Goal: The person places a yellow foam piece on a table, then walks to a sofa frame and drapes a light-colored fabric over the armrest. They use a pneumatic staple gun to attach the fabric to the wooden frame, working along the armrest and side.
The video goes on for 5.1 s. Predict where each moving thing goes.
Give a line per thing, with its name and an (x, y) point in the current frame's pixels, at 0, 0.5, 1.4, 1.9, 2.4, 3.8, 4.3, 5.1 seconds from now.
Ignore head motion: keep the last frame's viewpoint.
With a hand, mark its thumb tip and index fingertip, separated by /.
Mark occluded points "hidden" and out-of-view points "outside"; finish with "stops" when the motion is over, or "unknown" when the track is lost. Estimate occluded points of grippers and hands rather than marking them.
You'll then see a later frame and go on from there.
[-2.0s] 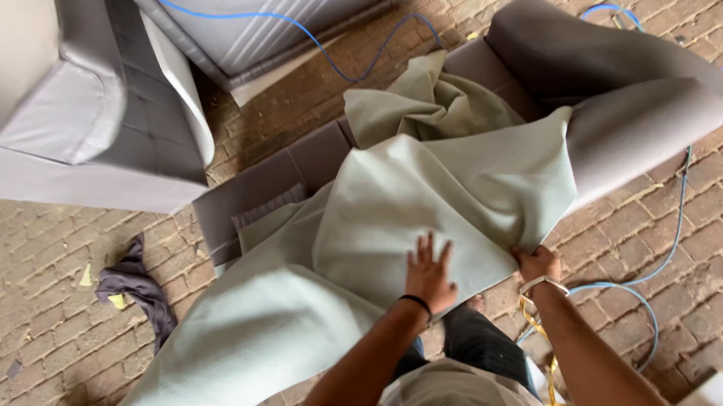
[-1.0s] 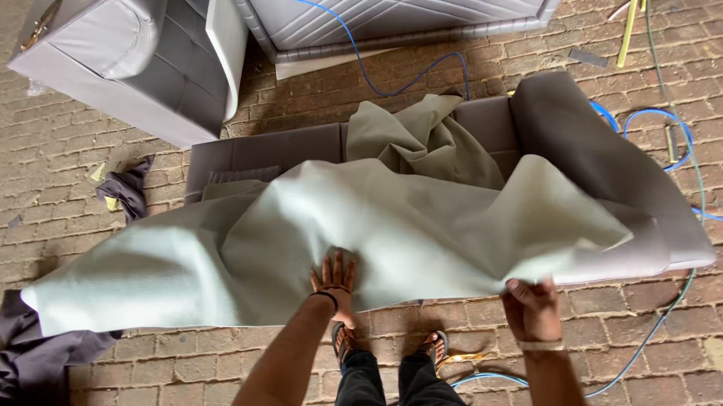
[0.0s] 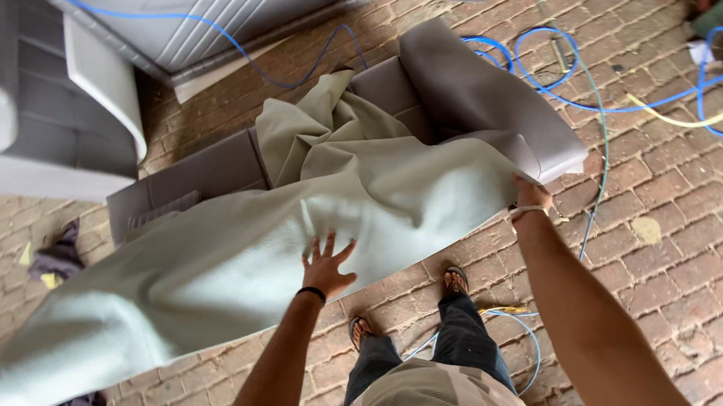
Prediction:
pale green upholstery fabric: (305, 242) (293, 243) (254, 255) (254, 255) (261, 255) (290, 205) (320, 175) (320, 175)
left hand: (355, 279)/(354, 242) (354, 264)/(345, 233) (276, 327)/(267, 312) outside (124, 401)/(122, 387) (24, 319)/(2, 307) (211, 320)/(214, 304) outside
right hand: (512, 174)/(511, 174) (516, 164)/(521, 162) (295, 301)/(290, 298) (232, 325)/(224, 318) (176, 350)/(159, 328) (168, 319)/(179, 297) (283, 393)/(299, 379) outside

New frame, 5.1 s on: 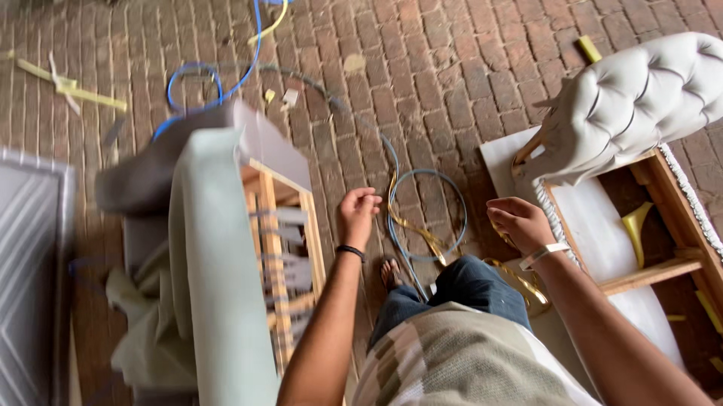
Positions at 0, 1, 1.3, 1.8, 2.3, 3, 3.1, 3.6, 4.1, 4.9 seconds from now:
left hand: (371, 199)/(374, 195) outside outside outside outside outside outside outside outside outside
right hand: (496, 214)/(493, 208) outside outside outside outside outside outside outside outside outside

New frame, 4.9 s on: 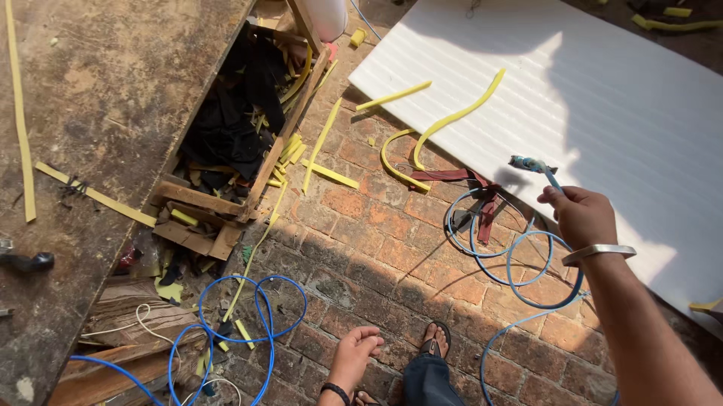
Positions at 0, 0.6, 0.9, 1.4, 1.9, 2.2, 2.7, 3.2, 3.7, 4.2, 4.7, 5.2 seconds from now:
blue pneumatic staple gun: (528, 165) (360, 322) (287, 368) (224, 299) (215, 267) (199, 252) (227, 214) (213, 204) (193, 202) (157, 243) (140, 256) (106, 268)
blue air hose: (540, 254) (534, 184) (466, 270) (359, 403) (302, 394) (273, 396) (230, 347) (229, 319) (233, 286) (221, 309) (218, 325) (179, 355)
strip of metal staples: (46, 263) (46, 263) (46, 263) (46, 263) (46, 263) (46, 263) (46, 263) (40, 271) outside outside outside outside
left hand: (378, 340)/(380, 334) (341, 352)/(357, 361) (255, 398)/(266, 385) outside outside (71, 367)/outside outside (47, 286)/(45, 267) outside outside outside outside
right hand: (549, 189)/(541, 200) (645, 267)/(636, 238) unknown

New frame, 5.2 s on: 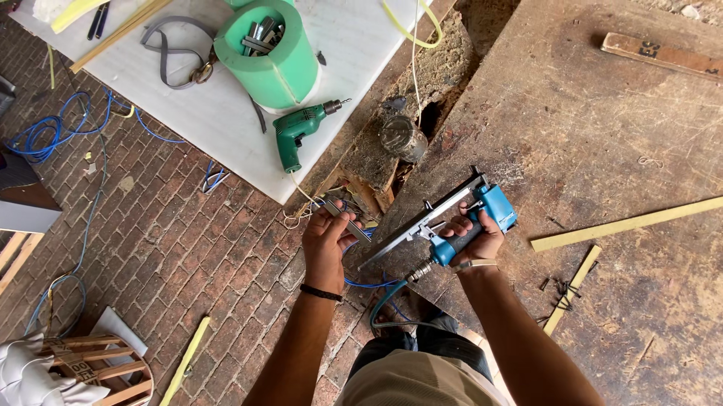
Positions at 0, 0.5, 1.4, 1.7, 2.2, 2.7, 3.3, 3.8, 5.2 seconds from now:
blue pneumatic staple gun: (461, 223) (460, 234) (461, 242) (460, 243) (467, 242) (434, 251) (387, 279) (262, 312) (47, 265)
blue air hose: (381, 307) (394, 333) (408, 341) (406, 342) (400, 350) (395, 358) (360, 385) outside (90, 266)
strip of metal staples: (346, 222) (397, 213) (437, 205) (420, 196) (358, 191) (386, 223) (354, 280) hidden hidden
left hand: (345, 215)/(343, 206) (412, 222)/(410, 213) (446, 211)/(446, 206) (418, 197)/(417, 199) (363, 155)/(368, 168) (380, 224)/(376, 219) (349, 289)/(354, 274) (222, 363)/(225, 341) (60, 306)/(71, 299)
right hand: (482, 211)/(464, 208) (479, 224)/(462, 221) (477, 237)/(457, 234) (477, 236)/(456, 233) (479, 235)/(457, 234) (449, 240)/(428, 240) (406, 268)/(388, 266) (282, 295)/(271, 291) (50, 281)/(60, 272)

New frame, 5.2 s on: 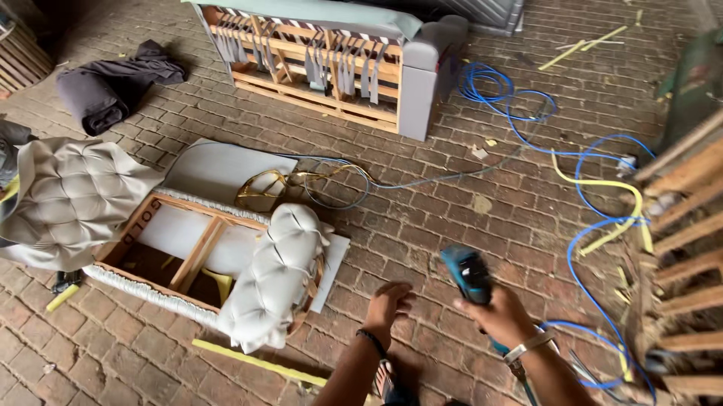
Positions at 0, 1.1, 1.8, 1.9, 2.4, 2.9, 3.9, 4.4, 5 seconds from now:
pale green upholstery fabric: (311, 14) (311, 14) (311, 14) (311, 14) (329, 36) (324, 32) outside outside outside
blue pneumatic staple gun: (472, 282) (394, 61) (388, 45) (385, 52) (392, 72) (389, 85) (382, 92) (361, 36) (361, 36)
blue air hose: (531, 395) (427, 93) (407, 71) (390, 80) (383, 94) (378, 103) (444, 97) outside hidden
left hand: (402, 286)/(410, 286) (326, 81)/(329, 84) (345, 20)/(345, 16) (343, 18)/(345, 8) (346, 18)/(350, 16) (346, 24)/(351, 20) outside outside outside
right hand: (456, 301)/(467, 299) (387, 70)/(393, 71) (377, 48)/(383, 53) (375, 51)/(381, 56) (376, 63)/(383, 70) (371, 76)/(379, 84) (383, 92)/(380, 88) outside outside

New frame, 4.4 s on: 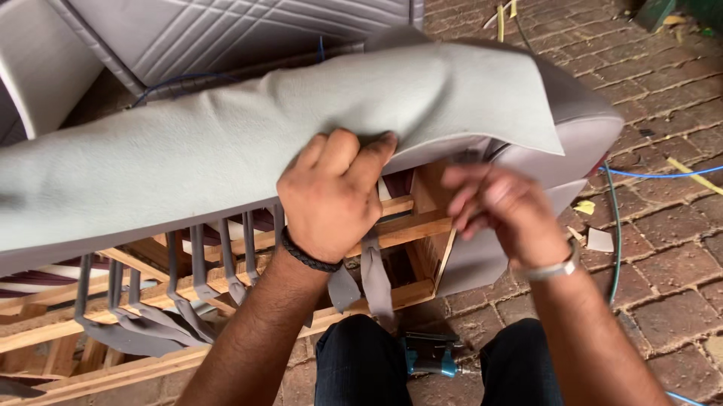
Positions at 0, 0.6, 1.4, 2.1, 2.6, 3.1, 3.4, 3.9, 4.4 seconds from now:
pale green upholstery fabric: (249, 147) (242, 171) (262, 157) (273, 118) (264, 117) (280, 111) (283, 110) (276, 112) (275, 113)
left hand: (365, 165)/(385, 142) (384, 203)/(405, 179) (432, 197)/(451, 171) (445, 170)/(472, 149) (447, 168)/(466, 149) (449, 182)/(458, 168) (440, 166)/(459, 146) (449, 167)/(467, 142) (455, 162)/(474, 140)
right hand: (475, 196)/(445, 197) (505, 147)/(542, 116) (510, 144)/(531, 131) (508, 138)/(535, 127) (516, 163)/(544, 143) (522, 159)/(557, 140) (524, 139)/(558, 131) (534, 132)/(567, 128) (537, 122)/(571, 121)

